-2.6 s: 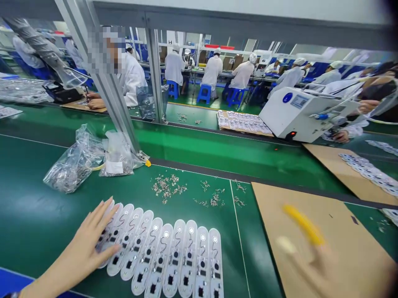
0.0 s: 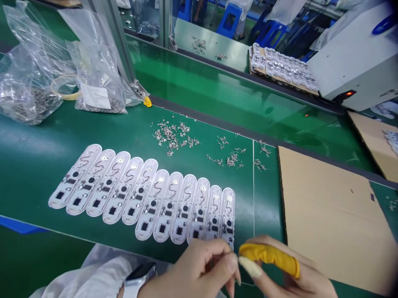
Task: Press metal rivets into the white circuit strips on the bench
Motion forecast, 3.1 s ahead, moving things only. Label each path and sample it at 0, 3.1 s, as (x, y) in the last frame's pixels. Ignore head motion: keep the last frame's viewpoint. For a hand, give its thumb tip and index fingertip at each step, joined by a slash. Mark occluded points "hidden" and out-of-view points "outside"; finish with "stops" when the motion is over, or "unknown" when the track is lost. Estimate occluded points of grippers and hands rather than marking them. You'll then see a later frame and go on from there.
left hand: (242, 257)/(236, 286) (223, 266)/(224, 268)
right hand: (245, 250)/(245, 255) (231, 217)/(226, 217)

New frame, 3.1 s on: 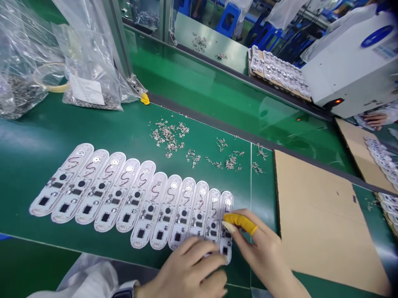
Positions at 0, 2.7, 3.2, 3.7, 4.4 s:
right hand: (231, 224)/(226, 224) (179, 111)/(178, 113) unknown

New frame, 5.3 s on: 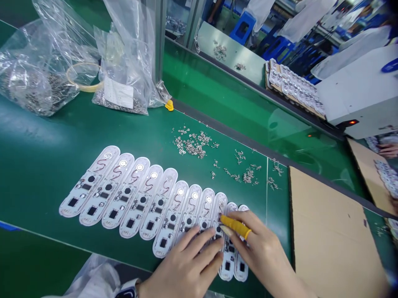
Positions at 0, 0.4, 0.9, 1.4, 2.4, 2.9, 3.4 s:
small metal rivet: hidden hidden hidden hidden hidden (205, 250) (193, 268)
left hand: (218, 268)/(221, 257) (221, 267)/(221, 257) (222, 267)/(231, 280) (218, 291)/outside (203, 258)/(207, 253) (199, 266)/(206, 268) (188, 272)/(190, 297)
right hand: (232, 224)/(227, 219) (218, 168)/(219, 172) (234, 247)/(236, 245) (226, 254)/(224, 255) (218, 184)/(217, 183) (212, 241)/(215, 234) (199, 258)/(199, 256)

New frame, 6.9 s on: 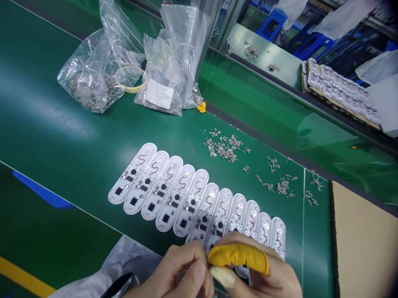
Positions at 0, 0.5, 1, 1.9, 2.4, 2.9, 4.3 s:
left hand: (208, 264)/(203, 295) (201, 247)/(204, 238) (199, 245)/(204, 237) (211, 260)/(212, 221) (226, 252)/(228, 247) (216, 266)/(217, 278) (226, 268)/(227, 220)

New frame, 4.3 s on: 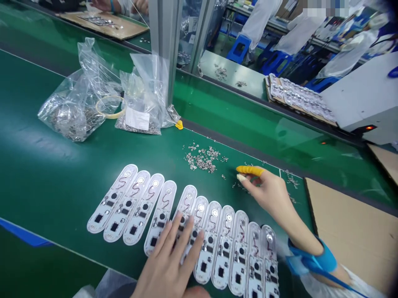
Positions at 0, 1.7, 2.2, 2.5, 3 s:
white oval circuit strip: (181, 222) (189, 230) (189, 234) stops
small metal rivet: hidden (217, 175) (200, 185) (188, 192) (163, 207)
left hand: (210, 285)/(207, 233) (188, 271)/(201, 275) (187, 278)/(187, 280) unknown
right hand: (241, 175)/(238, 173) (221, 176)/(220, 175) (206, 297)/(187, 274) unknown

